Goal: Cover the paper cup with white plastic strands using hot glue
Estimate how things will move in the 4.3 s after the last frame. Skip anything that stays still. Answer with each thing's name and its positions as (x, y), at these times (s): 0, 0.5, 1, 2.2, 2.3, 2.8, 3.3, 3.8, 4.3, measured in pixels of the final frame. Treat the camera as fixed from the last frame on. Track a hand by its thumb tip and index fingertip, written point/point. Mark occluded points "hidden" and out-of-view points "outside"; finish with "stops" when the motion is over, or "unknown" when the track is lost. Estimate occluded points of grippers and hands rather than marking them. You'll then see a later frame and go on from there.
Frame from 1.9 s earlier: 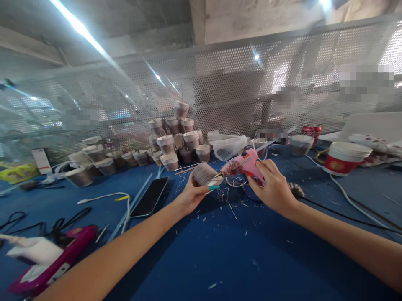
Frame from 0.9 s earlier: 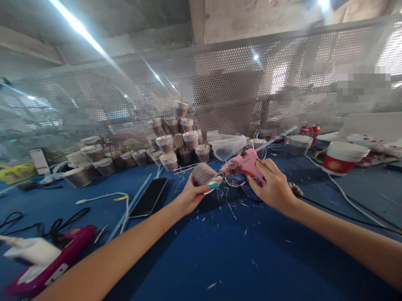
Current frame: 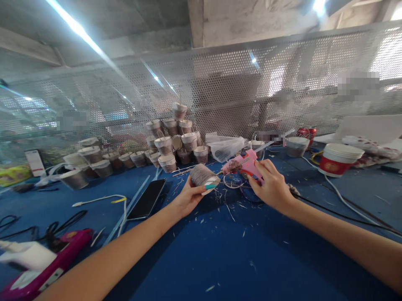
pink hot glue gun: (244, 165) (245, 167) (249, 173) (254, 174) stops
grey twine strand: hidden hidden hidden (231, 184) (231, 182) (228, 186) (230, 184) (223, 178) (225, 181)
left hand: (208, 187)/(201, 170) (207, 184)/(201, 170) (208, 187)/(202, 172) (211, 192)/(205, 172) (212, 191)/(205, 172) (213, 193)/(207, 171) (207, 190)/(205, 173) (195, 177)/(199, 169) (204, 185)/(203, 171)
right hand: (251, 174)/(249, 165) (250, 176)/(248, 169) (251, 169)/(259, 161) (242, 180)/(242, 180) (243, 186)/(243, 183) (239, 197)/(238, 195) (242, 185)/(244, 187) (240, 185)/(243, 187) (239, 189)/(242, 191)

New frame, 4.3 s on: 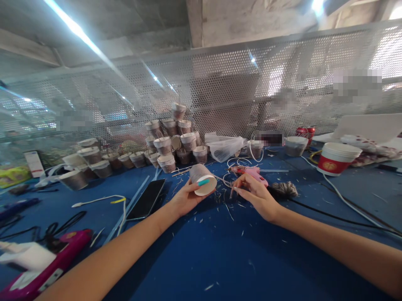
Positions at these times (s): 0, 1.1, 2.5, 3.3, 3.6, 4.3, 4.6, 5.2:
pink hot glue gun: (252, 173) (252, 173) (240, 168) (241, 168) stops
grey twine strand: (223, 181) (225, 187) (226, 186) (227, 186) stops
left hand: (202, 185)/(201, 171) (212, 197)/(203, 169) (210, 189)/(200, 170) stops
right hand: (237, 188)/(239, 190) (238, 189)/(233, 180) (243, 178)/(244, 155) (245, 178)/(245, 153) (249, 176)/(247, 151) (248, 179)/(244, 155) (248, 177)/(246, 153) (249, 178)/(248, 153)

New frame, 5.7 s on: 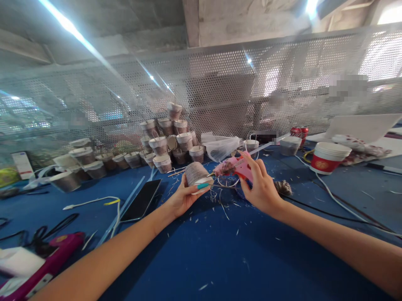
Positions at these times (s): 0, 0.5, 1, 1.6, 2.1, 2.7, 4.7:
pink hot glue gun: (238, 166) (238, 166) (239, 165) (242, 175) (246, 176) stops
left hand: (201, 188)/(193, 167) (200, 187)/(196, 169) (198, 184)/(192, 166) (202, 187)/(195, 168) (203, 186)/(194, 167) (206, 190)/(195, 167) (209, 194)/(195, 166)
right hand: (243, 175)/(241, 152) (245, 174)/(243, 150) (245, 174)/(242, 152) (237, 190)/(231, 178) (231, 209)/(219, 202) (235, 202)/(224, 195) unknown

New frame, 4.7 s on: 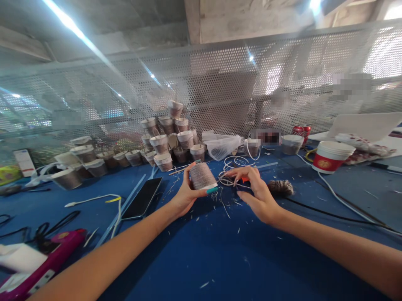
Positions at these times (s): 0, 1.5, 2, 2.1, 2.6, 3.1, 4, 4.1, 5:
twine-wrapped paper cup: (202, 178) (202, 178) (200, 178) (199, 178) (190, 174) (201, 178) (201, 178) (200, 178) (198, 177)
pink hot glue gun: (247, 176) (247, 176) (247, 176) (247, 176) (247, 176) (246, 175) (245, 165) (246, 163) (238, 168)
left hand: (210, 193)/(196, 164) (202, 187)/(198, 167) (195, 177)/(200, 172) (194, 176)/(200, 172) (182, 166)/(191, 165) (195, 179)/(199, 171) (200, 182)/(197, 168) (200, 180)/(198, 168) (205, 189)/(193, 167)

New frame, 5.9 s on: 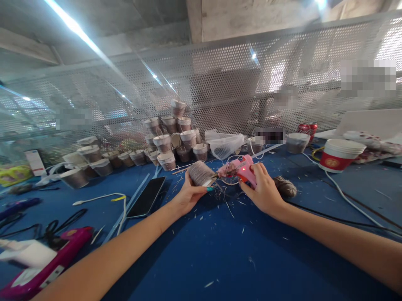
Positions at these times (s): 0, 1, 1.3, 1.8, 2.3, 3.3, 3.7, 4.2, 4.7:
twine-wrapped paper cup: (202, 176) (201, 175) (201, 175) (192, 171) (191, 172) (195, 172) (197, 173) stops
pink hot glue gun: (241, 169) (244, 165) (244, 165) (238, 163) (227, 171) (236, 173) stops
grey twine strand: (224, 185) (224, 185) (224, 186) (215, 180) (214, 181) (216, 179) (218, 180) stops
left hand: (209, 191)/(196, 164) (208, 190)/(197, 165) (207, 190)/(196, 165) (198, 181)/(185, 163) (198, 181)/(183, 164) (194, 189)/(191, 163) (197, 189)/(190, 162) (196, 190)/(191, 163) (194, 193)/(193, 161)
right hand: (242, 180)/(248, 176) (246, 176)/(250, 173) (247, 175)/(251, 172) (236, 176)/(243, 170) (226, 180)/(225, 167) (228, 191)/(225, 180) (230, 188)/(231, 177) (229, 193)/(227, 187) (229, 185)/(229, 177)

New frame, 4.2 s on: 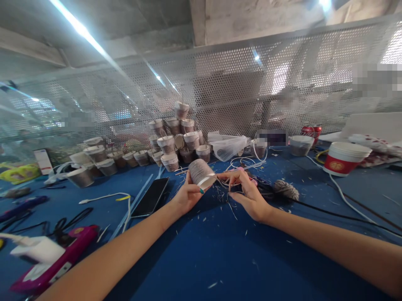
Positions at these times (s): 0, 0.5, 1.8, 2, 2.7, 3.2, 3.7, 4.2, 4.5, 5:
pink hot glue gun: (245, 177) (245, 177) (245, 177) (245, 177) (238, 175) (241, 162) (238, 163) (235, 165) (236, 165) (238, 163)
left hand: (201, 192)/(196, 165) (199, 194)/(198, 163) (198, 192)/(198, 165) (200, 189)/(201, 167) (209, 194)/(197, 162) (208, 189)/(197, 164) (208, 186)/(194, 166) stops
right hand: (233, 195)/(232, 189) (233, 187)/(233, 179) (238, 183)/(242, 179) (239, 182)/(241, 178) (237, 182)/(247, 177) (239, 169)/(247, 171) (239, 174)/(244, 166) (241, 176)/(242, 169) (241, 177)/(242, 169) (243, 174)/(245, 167)

